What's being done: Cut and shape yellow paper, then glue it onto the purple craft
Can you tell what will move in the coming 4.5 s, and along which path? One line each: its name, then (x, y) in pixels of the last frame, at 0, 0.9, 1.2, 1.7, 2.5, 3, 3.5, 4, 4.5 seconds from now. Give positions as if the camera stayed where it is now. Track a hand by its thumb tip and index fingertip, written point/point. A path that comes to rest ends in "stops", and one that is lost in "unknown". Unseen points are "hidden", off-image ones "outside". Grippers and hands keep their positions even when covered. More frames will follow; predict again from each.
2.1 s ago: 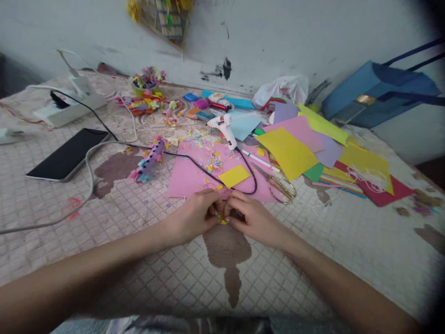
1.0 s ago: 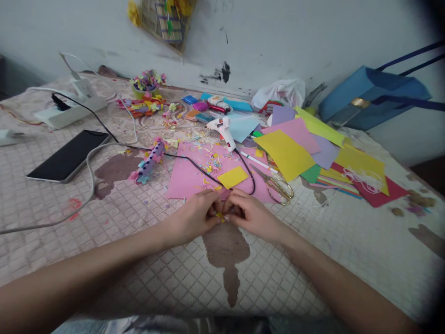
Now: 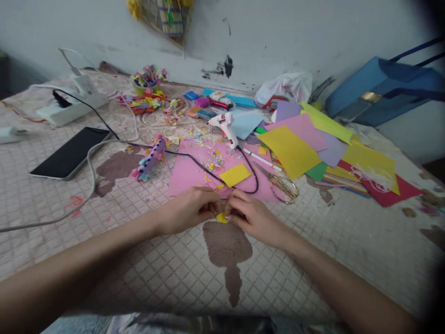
small folded yellow paper piece: (222, 218) (221, 223) (221, 224) (221, 225) (223, 226) (221, 226) (222, 225) (221, 227) (219, 229)
left hand: (216, 212)/(221, 217) (217, 216)/(224, 224) (217, 219)/(225, 228) (221, 220)/(225, 228) (218, 224)/(223, 229) (218, 221)/(222, 225) (218, 220)/(222, 225) (219, 218)/(222, 224) (216, 220)/(218, 227)
right hand: (229, 216)/(227, 217) (228, 220)/(227, 221) (231, 219)/(229, 220) (229, 220)/(230, 221) (229, 222)/(229, 222) (231, 222)/(230, 222) (231, 221)/(229, 223) (229, 221)/(228, 223) (227, 225)/(224, 226)

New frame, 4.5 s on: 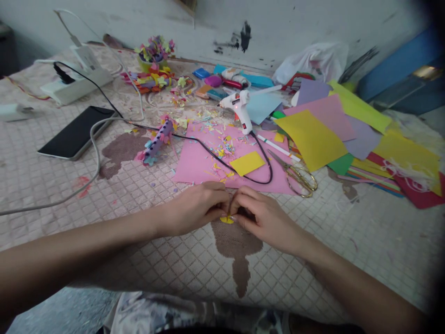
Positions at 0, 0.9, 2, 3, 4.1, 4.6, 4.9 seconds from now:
right hand: (237, 216)/(233, 217) (237, 215)/(233, 216) (235, 214)/(233, 211) (237, 214)/(232, 216) (246, 229)/(229, 226) (244, 229)/(232, 231) (246, 230)/(232, 231)

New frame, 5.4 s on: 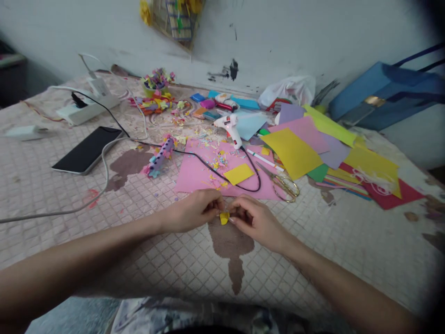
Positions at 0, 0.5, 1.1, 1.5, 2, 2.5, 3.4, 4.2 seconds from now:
small folded yellow paper piece: (224, 217) (230, 187) (234, 189) (233, 192) (230, 192) stops
left hand: (218, 210)/(222, 213) (230, 187)/(228, 189) (234, 189)/(232, 195) (235, 192)/(232, 200) (235, 192)/(230, 200) (236, 194)/(229, 202) (236, 197)/(229, 203) (230, 191)/(231, 187)
right hand: (233, 219)/(228, 213) (232, 195)/(237, 193) (239, 189)/(241, 194) (237, 191)/(239, 198) (237, 195)/(235, 193) (235, 195)/(234, 197) (234, 189)/(235, 191) (231, 193)/(237, 199)

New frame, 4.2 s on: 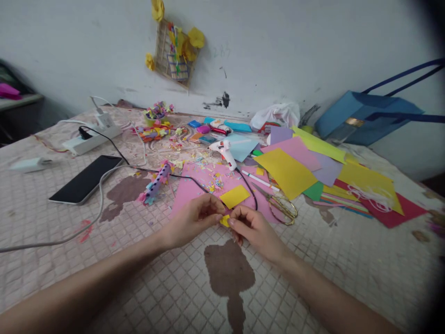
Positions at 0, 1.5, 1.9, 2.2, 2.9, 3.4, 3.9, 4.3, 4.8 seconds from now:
left hand: (226, 219)/(227, 214) (229, 221)/(223, 215) (230, 229)/(223, 219) (230, 230)/(223, 218) (230, 227)/(226, 216) (230, 225)/(226, 218) (233, 230)/(228, 213) stops
right hand: (227, 220)/(234, 226) (224, 221)/(229, 230) (224, 220)/(230, 229) (224, 221)/(228, 230) (227, 220)/(231, 228) (225, 219)/(228, 228) (288, 203)/(284, 222) (229, 226)/(233, 232) (231, 221)/(233, 226)

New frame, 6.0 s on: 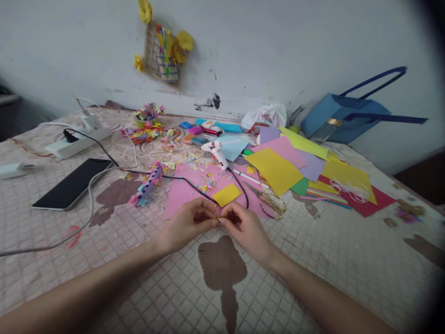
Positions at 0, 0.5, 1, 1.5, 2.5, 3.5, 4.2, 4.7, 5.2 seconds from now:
right hand: (222, 219)/(221, 219) (221, 218)/(223, 219) (220, 219)/(226, 224) (219, 221)/(223, 227) (218, 220)/(223, 227) (221, 220)/(217, 218) (220, 223)/(215, 229) (218, 222)/(222, 229) (219, 220)/(222, 230)

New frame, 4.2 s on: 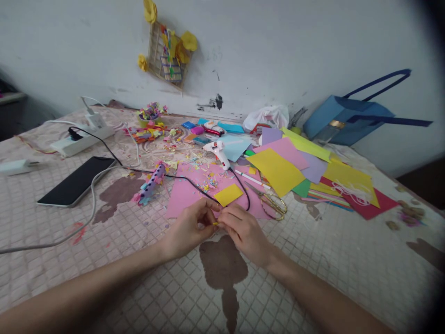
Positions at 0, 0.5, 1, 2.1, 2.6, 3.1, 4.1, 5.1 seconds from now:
small folded yellow paper piece: (216, 224) (216, 223) (217, 223) (218, 220) (217, 219) (218, 216) (217, 215) (139, 192)
left hand: (222, 226)/(221, 212) (223, 222)/(220, 215) (223, 218)/(221, 216) (221, 218)/(216, 216) (220, 215)/(216, 214) (219, 215)/(215, 213) (221, 216)/(216, 210) (138, 195)/(134, 193)
right hand: (221, 222)/(217, 229) (220, 221)/(223, 229) (220, 220)/(223, 230) (221, 218)/(221, 227) (220, 217)/(222, 225) (220, 213)/(221, 224) (222, 211)/(223, 221) (217, 159)/(220, 159)

